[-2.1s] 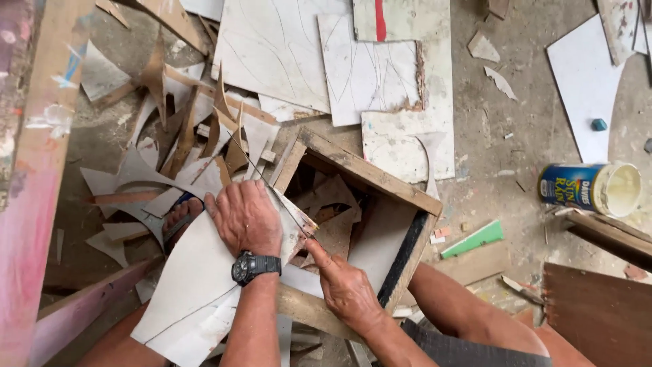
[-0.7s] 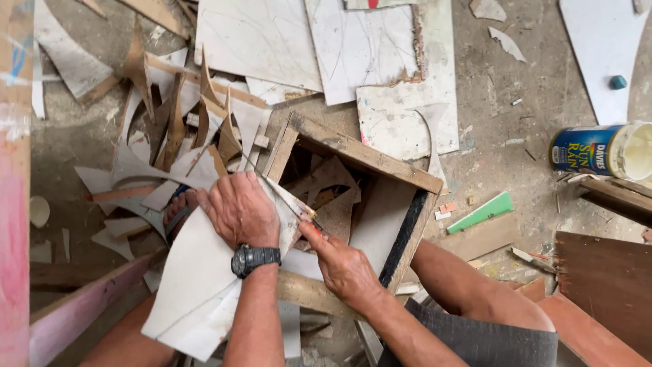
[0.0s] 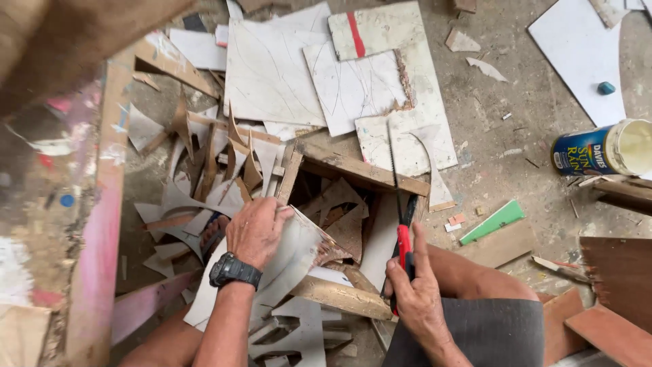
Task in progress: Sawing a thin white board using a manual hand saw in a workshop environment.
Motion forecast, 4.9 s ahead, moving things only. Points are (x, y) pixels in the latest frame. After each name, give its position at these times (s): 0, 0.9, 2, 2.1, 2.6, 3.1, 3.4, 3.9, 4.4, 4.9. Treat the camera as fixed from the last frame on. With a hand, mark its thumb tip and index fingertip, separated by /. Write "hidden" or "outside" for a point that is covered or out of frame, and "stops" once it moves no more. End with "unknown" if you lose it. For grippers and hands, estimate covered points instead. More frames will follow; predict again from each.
hand saw with red and black handle: (402, 226) (443, 351) outside outside outside (463, 349) (445, 356) (405, 350) (399, 344) (370, 343)
thin white board with curved edge and pencil lines: (267, 270) outside outside outside outside (358, 345) (340, 330) (338, 343) (332, 341) (316, 331)
left hand: (291, 210)/(278, 216) outside outside outside outside (372, 275)/(371, 268) (327, 255)/(327, 247) (329, 286)/(326, 279) (316, 278)/(316, 274) (290, 270)/(290, 267)
right hand: (392, 264)/(419, 223) outside outside outside outside outside/(461, 326) outside/(460, 352) outside/(416, 350) outside/(415, 344) outside/(386, 347)

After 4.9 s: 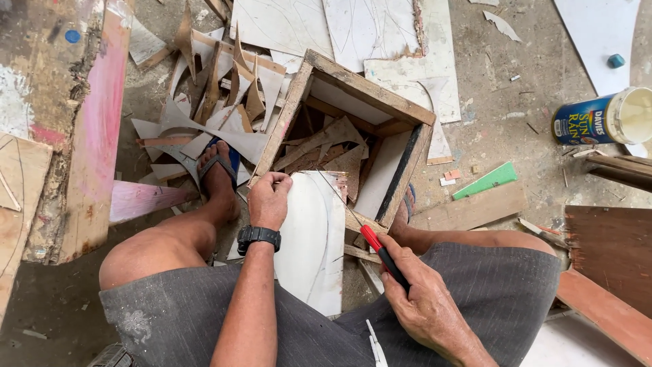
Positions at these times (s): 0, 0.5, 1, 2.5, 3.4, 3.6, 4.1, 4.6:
hand saw with red and black handle: (364, 227) (415, 213) (383, 206) (320, 136) (311, 144) stops
thin white board with curved edge and pencil lines: (309, 241) (286, 203) (268, 196) (212, 160) (227, 150) stops
left hand: (288, 180)/(288, 180) (324, 146)/(323, 147) (321, 143)/(317, 142) (284, 123)/(268, 107) (279, 116)/(270, 121) (274, 115)/(270, 122) (276, 118)/(257, 124) (283, 120)/(266, 123)
right hand: (386, 275)/(378, 233) (433, 265)/(437, 220) (401, 249)/(401, 214) (335, 175)/(335, 142) (332, 180)/(326, 148) (331, 177)/(325, 146) (333, 178)/(324, 145) (325, 172)/(320, 146)

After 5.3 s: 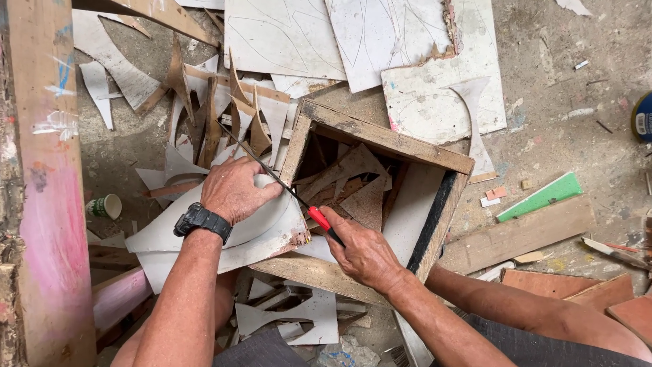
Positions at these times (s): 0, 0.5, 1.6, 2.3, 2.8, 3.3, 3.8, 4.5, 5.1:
right hand: (332, 236)/(322, 207) (331, 237)/(321, 208) (334, 242)/(324, 212) (328, 233)/(316, 204) (343, 239)/(332, 210) (343, 233)/(331, 204) (332, 222)/(320, 196) (337, 223)/(320, 198) (339, 222)/(323, 196)

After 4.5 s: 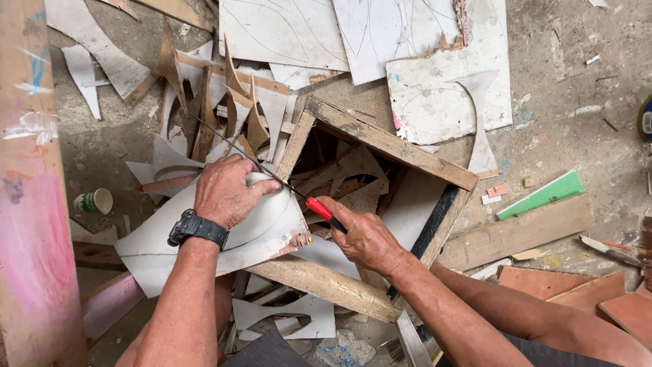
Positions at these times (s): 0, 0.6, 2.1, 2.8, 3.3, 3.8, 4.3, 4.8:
hand saw with red and black handle: (308, 201) (311, 201) (386, 316) outside outside outside outside (346, 348)
thin white board with curved edge and pencil lines: (222, 224) (220, 227) (302, 257) (330, 335) (323, 333) stops
left hand: (276, 184)/(258, 181) (278, 183)/(261, 183) (249, 183)/(250, 185) (308, 277)/(284, 276) (308, 280)/(292, 290) stops
right hand: (337, 227)/(320, 200) (339, 225)/(322, 198) outside/(410, 319) outside outside outside outside outside/(353, 347)

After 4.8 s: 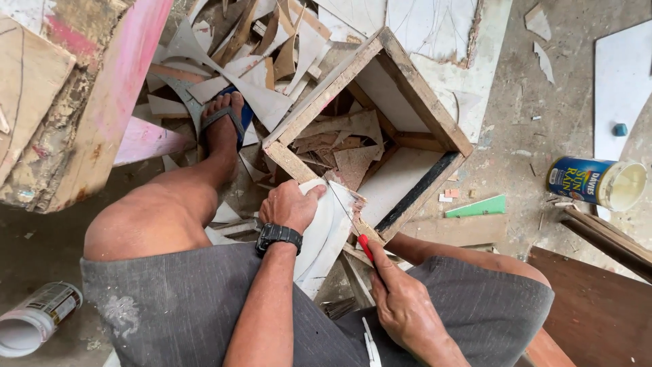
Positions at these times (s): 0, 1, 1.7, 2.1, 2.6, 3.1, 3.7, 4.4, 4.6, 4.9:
hand saw with red and black handle: (361, 236) (354, 223) (369, 249) (355, 224) (357, 224) (366, 234) (362, 229) (355, 215) (382, 253) (368, 233)
thin white board with curved edge and pencil lines: (320, 241) (324, 239) (324, 242) (327, 244) stops
right hand: (372, 277)/(367, 237) (363, 261)/(357, 223) (381, 292)/(372, 248) (365, 262)/(357, 223) (368, 261)/(360, 222) (379, 277)/(369, 231) (374, 269)/(364, 227) (366, 249)/(356, 212) (397, 297)/(383, 255) (381, 269)/(368, 231)

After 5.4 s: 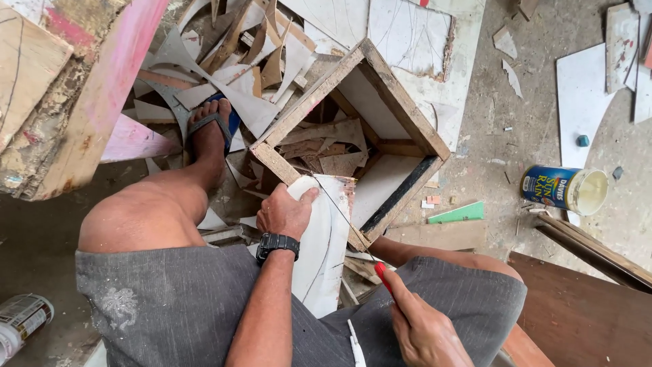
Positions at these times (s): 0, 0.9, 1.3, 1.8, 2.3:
hand saw with red and black handle: (378, 265) (347, 225) (384, 276) (346, 221) (341, 215)
right hand: (395, 310)/(383, 267) (360, 260)/(350, 222) (404, 322)/(393, 279) (359, 253)/(349, 217) (356, 250)/(344, 213)

